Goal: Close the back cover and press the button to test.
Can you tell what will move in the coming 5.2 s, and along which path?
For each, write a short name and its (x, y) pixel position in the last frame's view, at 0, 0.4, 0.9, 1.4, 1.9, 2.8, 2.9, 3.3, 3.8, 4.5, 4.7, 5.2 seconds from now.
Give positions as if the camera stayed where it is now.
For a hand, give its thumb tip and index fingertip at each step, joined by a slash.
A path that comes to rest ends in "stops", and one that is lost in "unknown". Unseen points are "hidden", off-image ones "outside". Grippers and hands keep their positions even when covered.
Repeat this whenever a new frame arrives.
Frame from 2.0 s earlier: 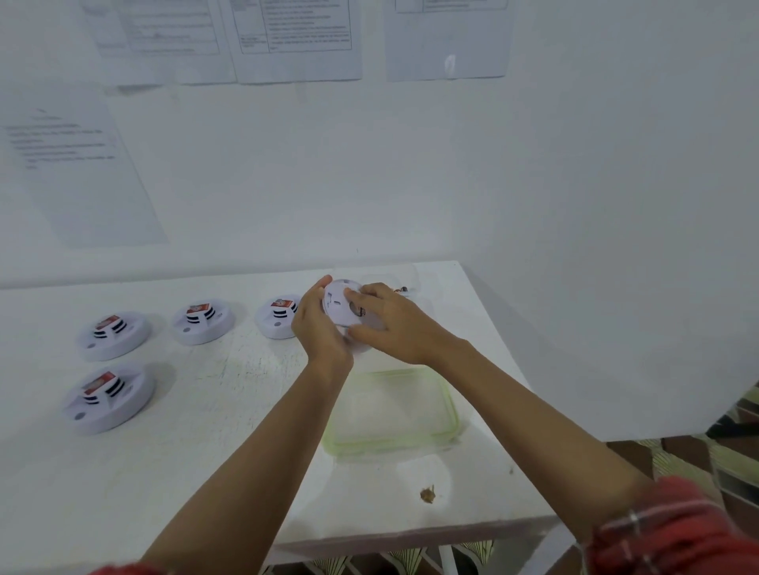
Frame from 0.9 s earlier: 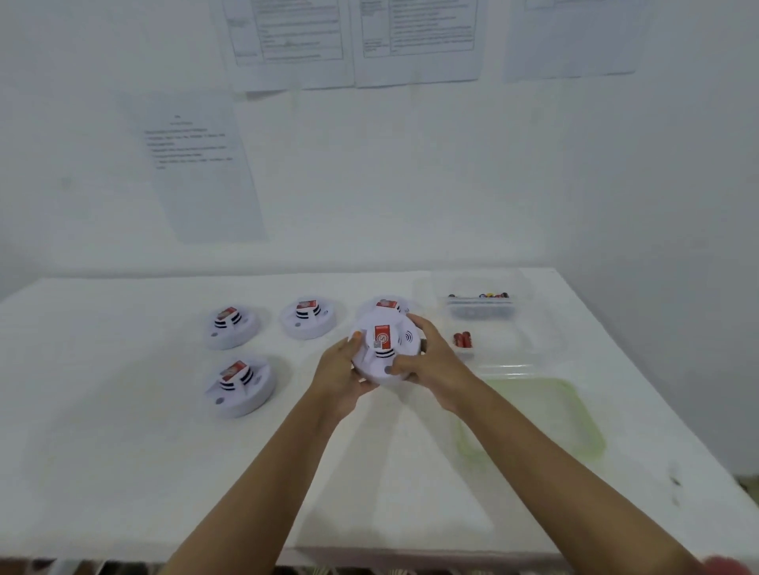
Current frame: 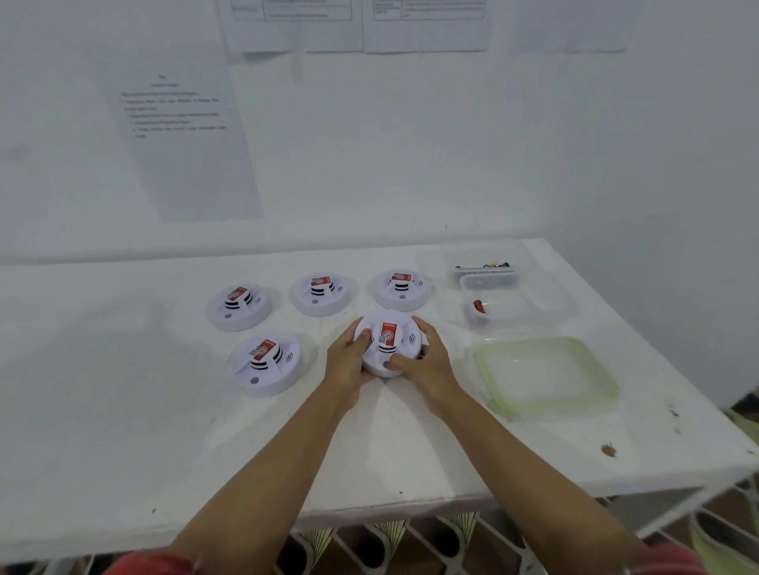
left hand: (369, 333)/(379, 322) (369, 334)/(375, 320) (369, 334)/(374, 322) (369, 331)/(364, 315) (369, 331)/(364, 317) (368, 332)/(364, 318) (368, 332)/(364, 318) (367, 333)/(363, 318) (368, 333)/(364, 319) (369, 333)/(364, 318) (365, 333)/(361, 319) (359, 334)/(355, 320)
right hand: (384, 360)/(400, 321) (387, 364)/(400, 323) (383, 362)/(400, 322) (409, 344)/(405, 318) (410, 345)/(408, 318) (410, 344)/(409, 318) (410, 344)/(409, 318) (410, 344)/(409, 319) (410, 345)/(409, 318) (411, 345)/(410, 320) (411, 343)/(409, 318) (408, 352)/(410, 326)

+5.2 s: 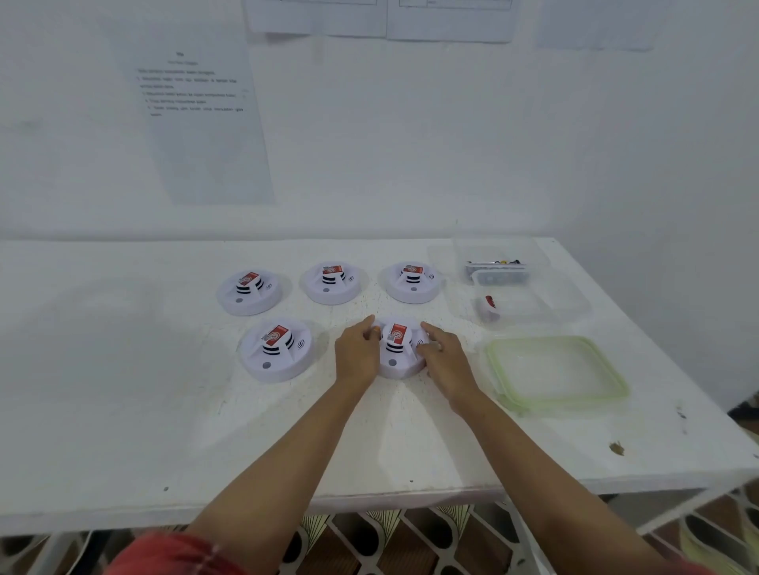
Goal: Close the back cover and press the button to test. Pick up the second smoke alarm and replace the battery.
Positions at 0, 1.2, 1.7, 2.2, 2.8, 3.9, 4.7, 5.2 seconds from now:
white round smoke alarm: (412, 281) (412, 275) (454, 217) (534, 223) (533, 242) (546, 260) (510, 316) (520, 277)
white plastic back cover plate: hidden hidden hidden (536, 222) (528, 241) (543, 253) (556, 375) (556, 375)
blue and yellow AA battery: hidden hidden hidden hidden hidden hidden (522, 315) (534, 276)
blue and yellow AA battery: hidden hidden hidden hidden hidden hidden (508, 316) (520, 278)
left hand: (371, 324)/(367, 310) (412, 299)/(414, 266) (453, 239)/(442, 195) (521, 195)/(544, 195) (512, 218)/(540, 219) (520, 227)/(549, 227) (483, 286)/(493, 274) (501, 248)/(509, 239)
right hand: (419, 344)/(421, 319) (410, 298)/(412, 275) (450, 232)/(472, 182) (523, 244)/(518, 184) (537, 257)/(528, 232) (556, 281)/(531, 230) (560, 325)/(551, 311) (533, 285)/(517, 260)

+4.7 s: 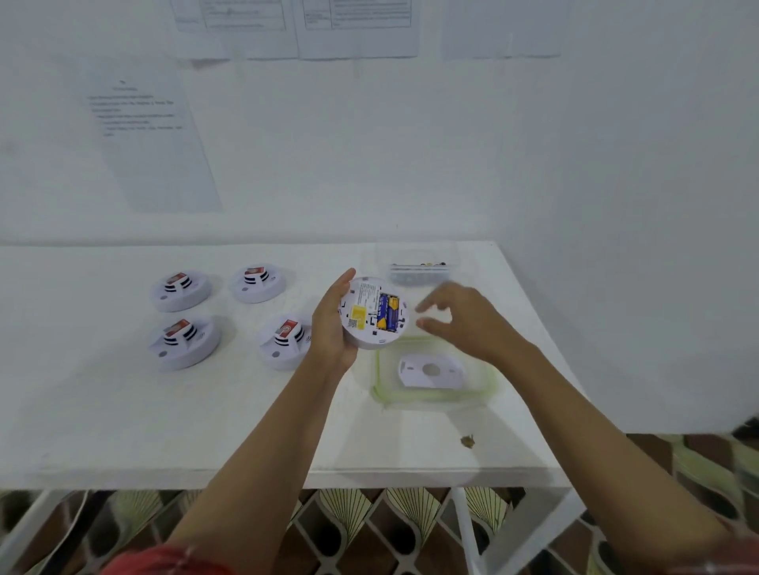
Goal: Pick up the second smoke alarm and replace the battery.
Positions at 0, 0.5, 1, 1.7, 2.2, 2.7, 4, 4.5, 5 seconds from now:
white round smoke alarm: (374, 312) (398, 276) (395, 259) (383, 256) (385, 253) (392, 251) (361, 243) (368, 245) (383, 252)
blue and yellow AA battery: (383, 311) (408, 275) (409, 254) (410, 301) stops
blue and yellow AA battery: (393, 313) (417, 275) (408, 267) (396, 257) (401, 251) (409, 245) (415, 304) stops
black AA battery: hidden hidden hidden hidden hidden hidden (394, 266) (411, 224) (392, 246)
left hand: (350, 283)/(359, 272) (381, 248)/(388, 239) (379, 234)/(384, 230) (365, 233)/(372, 226) (370, 229)/(375, 221) (378, 228)/(382, 220) (344, 225)/(349, 219) (350, 228)/(357, 222) (364, 230)/(374, 225)
right hand: (416, 320)/(417, 308) (405, 283)/(402, 260) (406, 263)/(400, 247) (406, 314)/(407, 293) (393, 256)/(397, 238) (396, 257)/(409, 241) (398, 266)/(390, 261) (398, 231)/(410, 222) (386, 259)/(387, 247)

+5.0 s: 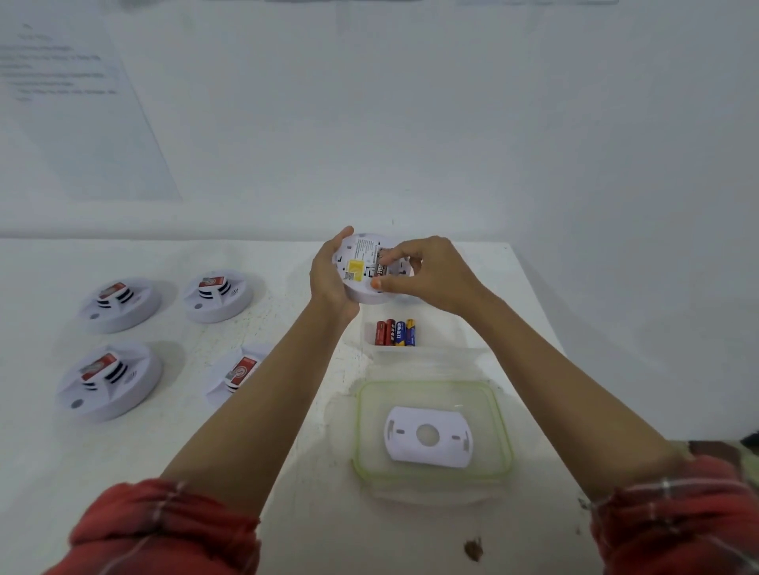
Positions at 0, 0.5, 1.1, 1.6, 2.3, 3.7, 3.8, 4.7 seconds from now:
white round smoke alarm: (371, 267) (382, 268) (353, 256) (350, 259) (367, 267) (356, 372) (359, 370) (381, 359)
white plastic back cover plate: (428, 436) (428, 436) (428, 436) (428, 436) (428, 436) (429, 420) (430, 418) (387, 361)
black AA battery: (382, 263) (394, 264) (362, 255) (358, 257) (377, 265) (367, 373) (369, 371) hidden
black AA battery: hidden hidden hidden (398, 247) (389, 267) (381, 378) (383, 376) hidden
left hand: (347, 237)/(360, 231) (358, 235)/(372, 231) (330, 227)/(340, 220) (326, 233)/(335, 225) (342, 235)/(356, 232) (326, 325)/(343, 326) (327, 325)/(347, 325) (358, 311)/(379, 306)
right hand: (373, 282)/(376, 264) (393, 287)/(400, 268) (404, 262)/(397, 249) (384, 262)/(389, 242) (385, 258)/(387, 240) (424, 449)/(414, 397) (428, 446)/(416, 399) (366, 386)/(366, 336)

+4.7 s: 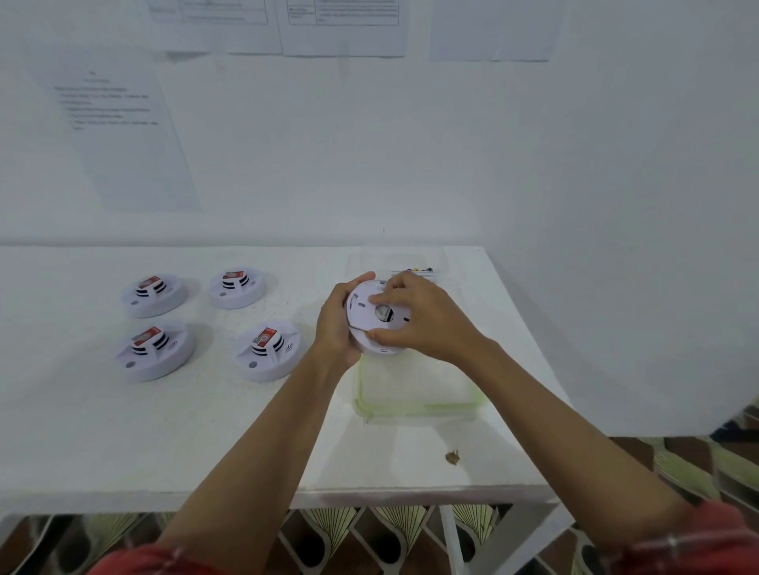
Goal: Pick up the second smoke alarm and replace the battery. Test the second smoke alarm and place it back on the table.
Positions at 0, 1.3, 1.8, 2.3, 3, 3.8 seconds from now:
white round smoke alarm: (378, 317) (349, 292) (305, 269) (312, 277) (317, 279) (320, 280)
left hand: (360, 283)/(376, 278) (339, 255)/(356, 251) (285, 265)/(298, 265) (302, 272)/(311, 262) (306, 274)/(314, 264) (308, 275)/(313, 264)
right hand: (368, 330)/(367, 297) (328, 305)/(343, 241) (302, 275)/(320, 247) (300, 287)/(325, 267) (309, 296)/(321, 268) (335, 279)/(337, 266)

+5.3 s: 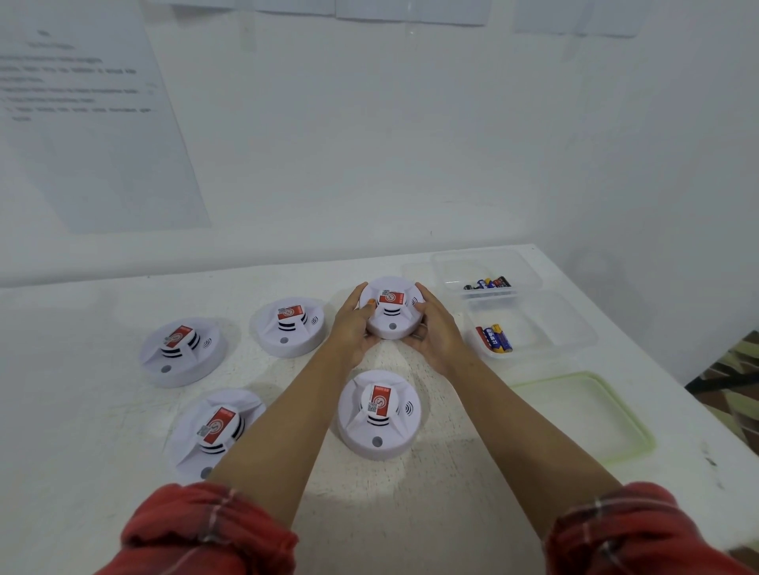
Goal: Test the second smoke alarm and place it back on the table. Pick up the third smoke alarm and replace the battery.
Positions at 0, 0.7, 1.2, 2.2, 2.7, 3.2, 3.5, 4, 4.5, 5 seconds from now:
white round smoke alarm: (291, 325) (291, 325) (291, 325) (291, 325) (291, 325) (293, 322) (309, 296) (508, 264) (558, 284) (528, 295)
left hand: (376, 301)/(379, 283) (376, 301)/(378, 284) (377, 301)/(376, 284) (372, 307)/(385, 314) (305, 288)/(294, 261) (288, 355)/(277, 297) (303, 322)/(291, 267) (514, 290)/(485, 233) (537, 246)/(568, 239) (502, 256)/(543, 262)
right hand: (413, 305)/(408, 287) (413, 306)/(407, 287) (413, 306)/(409, 287) (419, 309)/(406, 308) (358, 302)/(366, 269) (291, 352)/(308, 300) (299, 333)/(325, 271) (503, 300)/(509, 225) (551, 313)/(538, 216) (531, 315)/(510, 261)

